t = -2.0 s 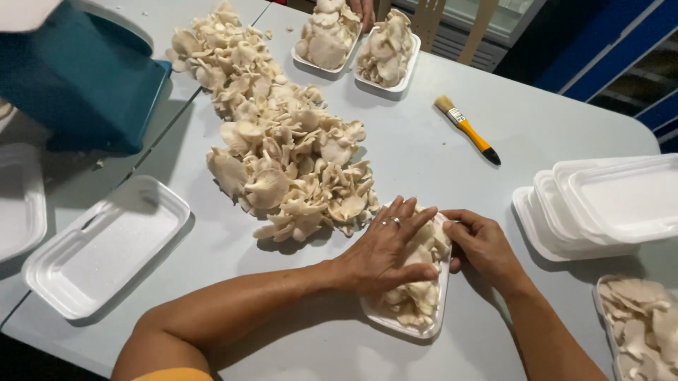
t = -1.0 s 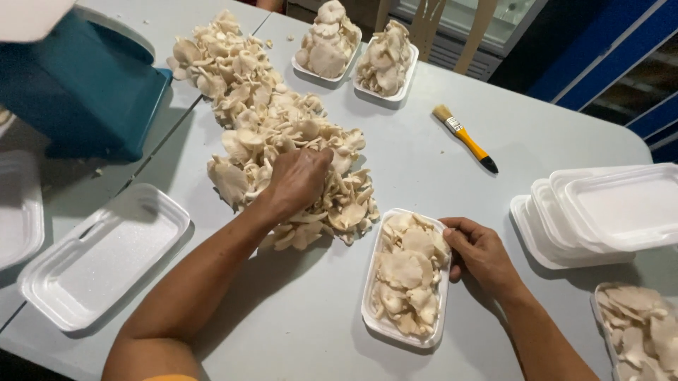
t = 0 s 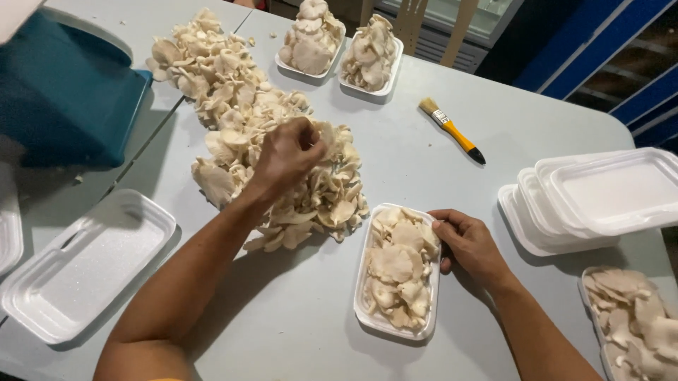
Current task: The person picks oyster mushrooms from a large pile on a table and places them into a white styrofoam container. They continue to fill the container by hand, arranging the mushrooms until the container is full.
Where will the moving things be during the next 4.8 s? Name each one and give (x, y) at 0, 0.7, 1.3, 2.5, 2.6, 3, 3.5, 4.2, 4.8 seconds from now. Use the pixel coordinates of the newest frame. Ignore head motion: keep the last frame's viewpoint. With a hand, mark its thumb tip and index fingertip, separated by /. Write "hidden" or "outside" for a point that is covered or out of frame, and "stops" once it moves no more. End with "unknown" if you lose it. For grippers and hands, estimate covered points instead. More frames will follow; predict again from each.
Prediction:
broad flat oyster mushroom: (323, 138) (420, 248) (408, 281) (397, 281) stops
pale oyster mushroom with stem: hidden hidden hidden hidden hidden (305, 137) (340, 144) (414, 228) (422, 233)
left hand: (324, 149)/(318, 148) (412, 247)/(425, 233) (391, 282)/(417, 265) (325, 164)/(323, 146) (322, 160)/(319, 146) (305, 130)/(307, 127) (339, 146)/(329, 145) (403, 224)/(416, 206) (409, 226)/(420, 219)

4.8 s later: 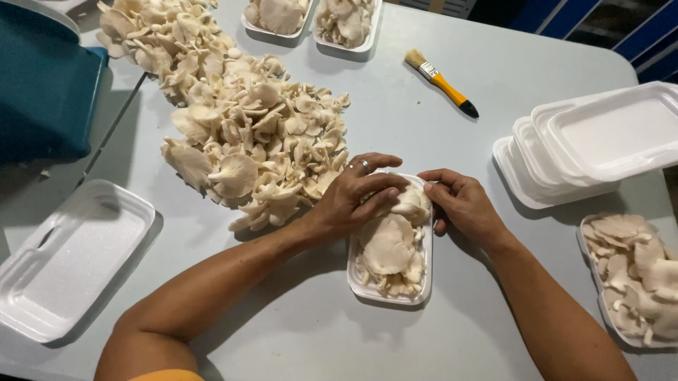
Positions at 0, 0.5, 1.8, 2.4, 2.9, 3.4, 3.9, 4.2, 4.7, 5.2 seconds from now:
left hand: (394, 192)/(405, 184) (398, 211)/(419, 190) (382, 185)/(395, 147) (399, 206)/(412, 176) (385, 182)/(394, 154) (338, 199)/(337, 177) (297, 187)/(307, 171) (275, 147)/(282, 129) (307, 155)/(312, 154) (287, 103)/(294, 95)
right hand: (426, 187)/(418, 181) (447, 165)/(420, 179) (449, 162)/(421, 176) (429, 207)/(424, 196) (433, 194)/(424, 184) (434, 196)/(424, 186) (433, 195)/(421, 185) (433, 197)/(421, 187) (432, 195)/(423, 185) (434, 190)/(421, 189)

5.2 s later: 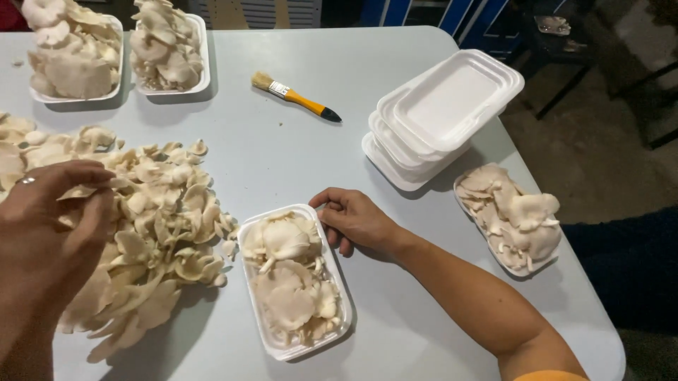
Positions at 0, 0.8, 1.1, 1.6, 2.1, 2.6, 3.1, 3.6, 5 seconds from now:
small round oyster mushroom: (97, 188) (263, 247) (294, 262) (299, 262) (305, 261) (305, 261) (305, 261) (305, 261) hidden
small oyster mushroom cap: hidden hidden hidden hidden hidden hidden (128, 220) (179, 311) (279, 289)
left hand: (105, 190)/(110, 176) (261, 257)/(261, 239) (290, 267)/(282, 261) (294, 265)/(296, 258) (191, 214)/(196, 198) (157, 231)/(178, 227) (147, 206)/(155, 198) (280, 274)/(278, 258) (277, 266)/(291, 257)
right hand: (318, 212)/(308, 214) (317, 209)/(309, 211) (315, 210)/(308, 209) (320, 215)/(309, 209) (321, 216)/(311, 211) (320, 215)/(311, 209) (323, 215)/(312, 209) (319, 207)/(310, 209) (326, 259)/(324, 257)

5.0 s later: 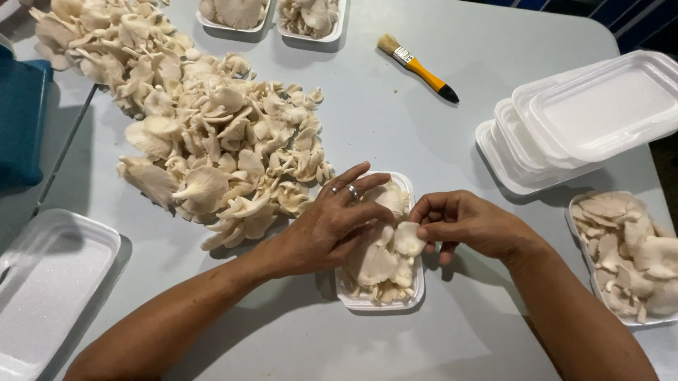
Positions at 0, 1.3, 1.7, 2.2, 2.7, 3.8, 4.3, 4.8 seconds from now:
white foam tray of mushrooms: (379, 242) (379, 242) (379, 242) (379, 242) (380, 243) (392, 248) (385, 252) (385, 252)
pile of oyster mushrooms: (206, 127) (206, 127) (206, 127) (206, 127) (206, 127) (203, 127) (205, 121) (188, 113)
small oyster mushroom cap: (408, 239) (381, 234) (377, 241) stops
left hand: (376, 223)/(392, 219) (377, 227)/(400, 207) (377, 226)/(399, 202) (283, 131)/(291, 121) (324, 176)/(332, 169) (339, 200)/(349, 181) (314, 155)/(315, 159) (282, 145)/(282, 143)
right hand: (415, 234)/(411, 232) (403, 249)/(405, 239) (408, 244)/(413, 243) (417, 209)/(416, 189) (421, 225)/(408, 187) (430, 222)/(412, 181) (431, 224)/(413, 182) (428, 221)/(404, 185)

